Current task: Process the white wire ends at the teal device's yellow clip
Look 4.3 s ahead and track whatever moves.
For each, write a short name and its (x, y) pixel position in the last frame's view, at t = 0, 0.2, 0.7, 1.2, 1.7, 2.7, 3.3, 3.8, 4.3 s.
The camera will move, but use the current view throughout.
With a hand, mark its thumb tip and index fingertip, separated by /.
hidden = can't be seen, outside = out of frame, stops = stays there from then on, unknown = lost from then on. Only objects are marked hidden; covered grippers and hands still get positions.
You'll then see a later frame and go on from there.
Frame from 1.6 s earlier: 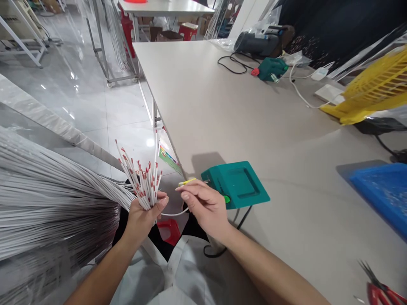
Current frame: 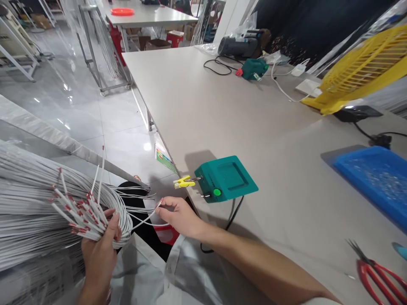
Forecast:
bundle of white wires with red tips: hidden (113, 213) (140, 201) (142, 201) (156, 200) (139, 196) (140, 198) (145, 198) (139, 195)
single white wire: (151, 213) (151, 214) (159, 201) hidden hidden hidden hidden hidden (159, 197)
right hand: (157, 208)/(159, 216) (155, 210)/(157, 217) (162, 206)/(156, 213) (163, 201)/(159, 205) (171, 208)/(170, 211) (163, 202)/(162, 204) (162, 200)/(162, 206) (169, 201)/(169, 204) (168, 195)/(164, 194)

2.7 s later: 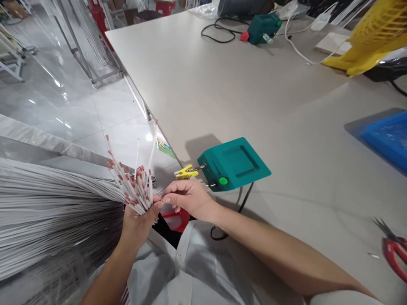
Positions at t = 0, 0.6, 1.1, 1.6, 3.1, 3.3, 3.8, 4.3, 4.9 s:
bundle of white wires with red tips: (138, 192) (140, 194) (145, 194) (138, 192) hidden (137, 209) (138, 201) (138, 200) (134, 195)
single white wire: hidden hidden hidden (159, 192) (166, 207) hidden hidden hidden (159, 193)
left hand: (161, 202)/(161, 201) (161, 203)/(162, 201) (165, 198)/(166, 208) (161, 196)/(162, 201) unknown
right hand: (163, 197)/(163, 199) (162, 195)/(163, 200) (171, 195)/(171, 198) (168, 190)/(163, 189) (177, 203)/(175, 209) (169, 200)/(163, 195) (168, 197)/(166, 203) (166, 197)/(164, 199) (173, 197)/(171, 200)

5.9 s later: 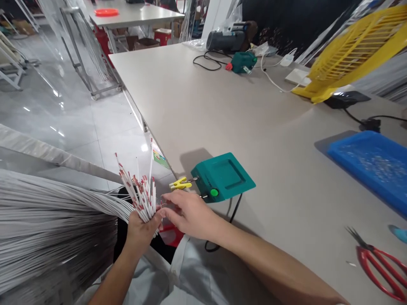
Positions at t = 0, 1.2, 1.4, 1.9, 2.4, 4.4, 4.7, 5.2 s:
bundle of white wires with red tips: (144, 202) (155, 185) (158, 184) (149, 189) (142, 200) (105, 197) (145, 202) (125, 198)
single white wire: hidden (170, 192) (171, 191) (166, 195) (164, 205) (155, 229) hidden hidden
left hand: (163, 210)/(162, 214) (174, 194)/(168, 185) (175, 195)/(170, 186) (168, 197)/(163, 188) (162, 207)/(162, 210) (130, 201)/(128, 203) (165, 216)/(160, 218) (146, 200)/(148, 202)
right hand: (167, 207)/(164, 207) (192, 180)/(192, 184) (191, 183)/(190, 183) (183, 198)/(180, 175) (166, 209)/(161, 204) (172, 234)/(170, 240) (162, 209)/(158, 207) (165, 205)/(167, 214)

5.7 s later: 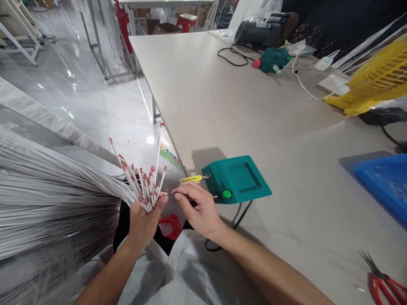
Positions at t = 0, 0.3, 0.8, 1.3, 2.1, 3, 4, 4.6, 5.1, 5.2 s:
bundle of white wires with red tips: (146, 192) (155, 195) (149, 196) (143, 200) (149, 198) (149, 197) (157, 179) (161, 178) (158, 180) (156, 181)
single white wire: (170, 194) (171, 199) (170, 201) (166, 209) (169, 204) (169, 204) (175, 193) (178, 193) (176, 194) (173, 194)
left hand: (166, 197)/(167, 197) (173, 202)/(173, 201) (167, 205)/(170, 206) (166, 212)/(166, 216) (169, 204)/(170, 207) (168, 204)/(169, 208) (175, 188)/(172, 175) (180, 188)/(176, 176) (177, 189)/(175, 180) (174, 189)/(173, 185)
right hand: (177, 195)/(171, 197) (175, 197)/(171, 201) (177, 198)/(173, 188) (170, 209)/(168, 211) (177, 203)/(172, 204) (178, 204)/(175, 205) (201, 179)/(195, 172) (204, 179)/(201, 183) (193, 189)/(188, 166) (190, 192)/(190, 168)

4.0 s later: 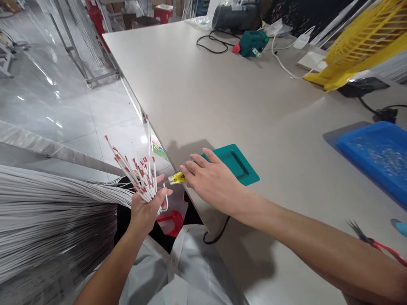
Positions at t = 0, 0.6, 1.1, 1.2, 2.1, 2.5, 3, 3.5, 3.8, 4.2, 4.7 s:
bundle of white wires with red tips: (146, 182) (151, 180) (147, 182) (145, 184) (140, 194) (138, 193) (126, 193) (134, 198) (133, 202) (94, 211) (122, 205)
single white wire: (166, 193) (170, 192) (167, 194) (164, 195) (161, 212) (172, 206) hidden hidden hidden hidden hidden
single white wire: hidden hidden hidden hidden hidden hidden (167, 189) (174, 182) (168, 194) (189, 172) (154, 200)
left hand: (165, 188)/(161, 175) (170, 187)/(167, 176) (167, 188)/(165, 180) (164, 190)/(163, 185) (161, 209)/(160, 208) (159, 202)/(159, 197) (150, 193)/(151, 194) (157, 198)/(158, 198) (156, 200)/(153, 193) (125, 208)/(127, 204) (148, 204)/(150, 195)
right hand: (189, 175)/(183, 169) (193, 175)/(191, 179) (183, 186)/(176, 164) (180, 191)/(178, 165) (164, 198)/(164, 206) (173, 188)/(170, 193) (166, 191)/(167, 200) (176, 184)/(175, 191) (166, 195)/(163, 199) (190, 170)/(187, 173) (157, 207)/(155, 211)

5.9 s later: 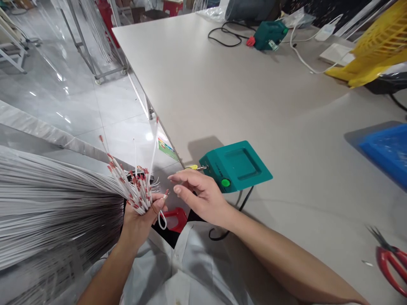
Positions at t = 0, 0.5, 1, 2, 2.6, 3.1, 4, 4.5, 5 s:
bundle of white wires with red tips: (139, 195) (147, 200) (137, 195) (135, 194) (146, 195) (150, 195) (158, 175) (160, 177) (144, 181)
yellow clip: (191, 168) (191, 168) (191, 168) (191, 168) (191, 168) (191, 168) (185, 173) stops
single white wire: (163, 202) (164, 212) (164, 208) (162, 201) (167, 203) (170, 203) (178, 189) (178, 189) (168, 194)
left hand: (161, 198)/(164, 197) (170, 209)/(169, 214) (163, 204)/(162, 204) (160, 197)/(161, 195) (167, 201)/(168, 201) (171, 200)/(167, 186) (180, 182)/(172, 169) (180, 183)/(172, 170) (168, 187)/(162, 185)
right hand: (174, 189)/(168, 181) (174, 206)/(171, 211) (167, 199)/(166, 200) (175, 192)/(168, 188) (177, 200)/(177, 202) (174, 198)/(177, 201) (202, 169)/(201, 178) (194, 180)/(190, 160) (186, 180)/(182, 170)

